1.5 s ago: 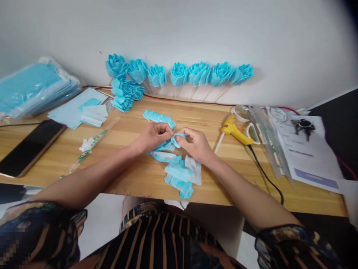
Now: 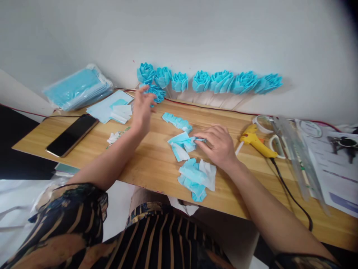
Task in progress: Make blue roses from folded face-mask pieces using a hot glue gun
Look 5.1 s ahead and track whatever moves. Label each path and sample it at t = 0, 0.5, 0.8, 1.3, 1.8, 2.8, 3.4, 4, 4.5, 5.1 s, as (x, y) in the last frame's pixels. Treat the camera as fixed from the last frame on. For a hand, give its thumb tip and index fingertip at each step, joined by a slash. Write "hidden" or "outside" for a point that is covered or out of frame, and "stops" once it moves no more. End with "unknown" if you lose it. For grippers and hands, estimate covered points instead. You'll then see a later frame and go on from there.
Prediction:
small blue and white mask piece: (199, 140) (199, 140) (200, 141) (199, 138) (199, 140) (203, 140) (218, 133) (204, 138) (199, 138) (197, 136)
bunch of blue and white mask pieces: (181, 146) (181, 146) (181, 146) (183, 148) (184, 148) (185, 147) (186, 137) (184, 147) stops
left hand: (151, 92)/(148, 89) (185, 119)/(188, 110) (194, 144)/(200, 128) (189, 139)/(197, 126) (191, 138)/(199, 127) (194, 139)/(194, 122) (189, 130)/(191, 120) (195, 135)/(195, 133) (195, 136)/(190, 138) (191, 125)/(189, 133)
right hand: (194, 140)/(191, 138) (194, 140)/(192, 134) (196, 140)/(193, 132) (198, 140)/(196, 125) (194, 141)/(195, 142) (198, 141)/(199, 144) (216, 133)/(215, 132) (200, 135)/(198, 123) (208, 128)/(195, 123) (200, 135)/(198, 123)

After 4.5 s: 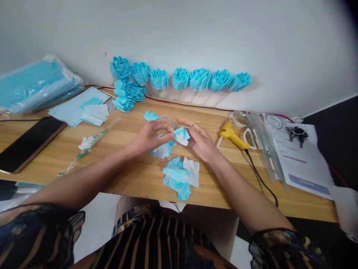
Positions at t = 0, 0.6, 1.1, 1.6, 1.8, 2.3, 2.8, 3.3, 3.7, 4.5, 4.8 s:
small blue and white mask piece: (181, 136) (180, 135) (179, 135) (180, 134) (180, 135) (176, 139) (176, 141) (175, 139) (174, 132) (174, 134) (171, 130)
left hand: (177, 135)/(172, 137) (172, 124)/(171, 132) (173, 133)/(171, 134) (179, 138)/(171, 137) (176, 137)/(171, 138) (177, 137)/(175, 134) (176, 133)/(173, 135) (170, 127)/(167, 132) (173, 124)/(172, 125) (178, 133)/(171, 137) (174, 128)/(168, 133)
right hand: (189, 126)/(177, 122) (182, 133)/(179, 121) (182, 132)/(180, 122) (185, 130)/(182, 120) (184, 130)/(181, 121) (180, 132)/(176, 124) (179, 136)/(176, 124) (179, 135)/(177, 124) (180, 133)/(179, 122) (180, 135)/(178, 123) (184, 131)/(181, 121)

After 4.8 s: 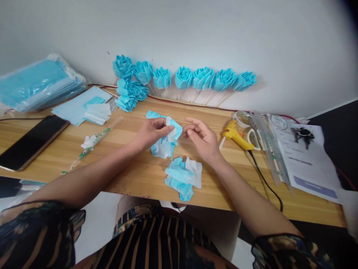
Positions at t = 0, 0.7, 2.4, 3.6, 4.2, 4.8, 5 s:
yellow hot glue gun: (234, 134) (234, 134) (234, 134) (234, 134) (256, 114) (216, 127) (215, 128)
small blue and white mask piece: (174, 130) (177, 132) (179, 134) (179, 123) (177, 121) (179, 126) (181, 129)
right hand: (187, 131)/(184, 121) (181, 137)/(180, 123) (181, 138)/(179, 120) (237, 142)/(234, 128) (246, 119)/(240, 107) (224, 127)/(201, 123) (221, 128)/(200, 125)

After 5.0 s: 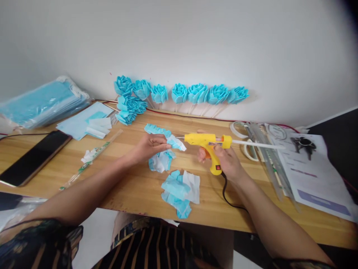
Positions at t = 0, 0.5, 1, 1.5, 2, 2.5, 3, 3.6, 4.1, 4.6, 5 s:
yellow hot glue gun: (208, 144) (206, 145) (205, 146) (208, 144) (207, 145) (207, 145) (205, 144) (214, 134) (236, 138) (224, 138) (211, 144)
small blue and white mask piece: (176, 143) (177, 146) (176, 142) (173, 138) (173, 140) (173, 139) (163, 124) (164, 127) (165, 126) (165, 129) (169, 131)
left hand: (174, 146)/(165, 153) (175, 149)/(163, 155) (174, 146)/(163, 153) (173, 142)/(159, 150) (173, 142)/(159, 149) (172, 142)/(158, 149) (160, 128)/(154, 140) (161, 130)/(155, 141) (162, 131)/(155, 142) (162, 133)/(155, 144) (165, 135)/(156, 146)
right hand: (214, 144)/(195, 139) (211, 146)/(193, 142) (208, 147)/(192, 143) (213, 144)/(195, 138) (211, 144)/(194, 140) (209, 145)/(194, 142) (209, 145)/(195, 139) (214, 139)/(207, 129) (228, 153)/(225, 149) (220, 152)/(222, 141) (220, 158)/(217, 142)

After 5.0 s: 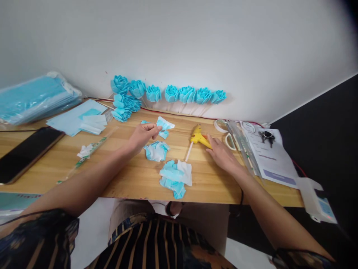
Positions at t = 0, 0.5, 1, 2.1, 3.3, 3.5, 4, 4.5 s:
small blue and white mask piece: (165, 124) (171, 133) (173, 135) (172, 137) (172, 141) (172, 141) (173, 141) (174, 145)
left hand: (162, 128)/(154, 138) (169, 136)/(158, 143) (170, 138)/(159, 145) (171, 141)/(162, 147) (170, 140)/(167, 143) (171, 138)/(167, 141) (171, 141)/(164, 145) (171, 145)/(166, 149)
right hand: (207, 149)/(204, 135) (176, 140)/(174, 117) (174, 140)/(171, 121) (174, 140)/(172, 121) (172, 143)/(168, 125) (172, 142)/(169, 125) stops

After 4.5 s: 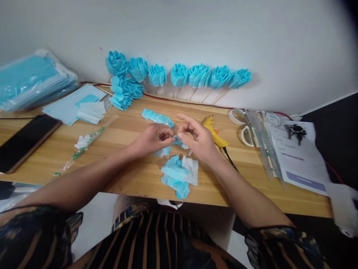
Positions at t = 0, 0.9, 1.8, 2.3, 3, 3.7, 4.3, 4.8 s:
small blue and white mask piece: (178, 139) (173, 127) (172, 127) (174, 130) stops
left hand: (175, 139)/(170, 143) (174, 125)/(163, 134) (173, 130)/(163, 134) (174, 133)/(166, 137) stops
right hand: (178, 133)/(175, 114) (182, 134)/(179, 133) (179, 135)/(177, 134) (177, 134)/(177, 121) (180, 130)/(176, 120) (179, 132)/(179, 116) (179, 132)/(177, 117) (182, 128)/(181, 115)

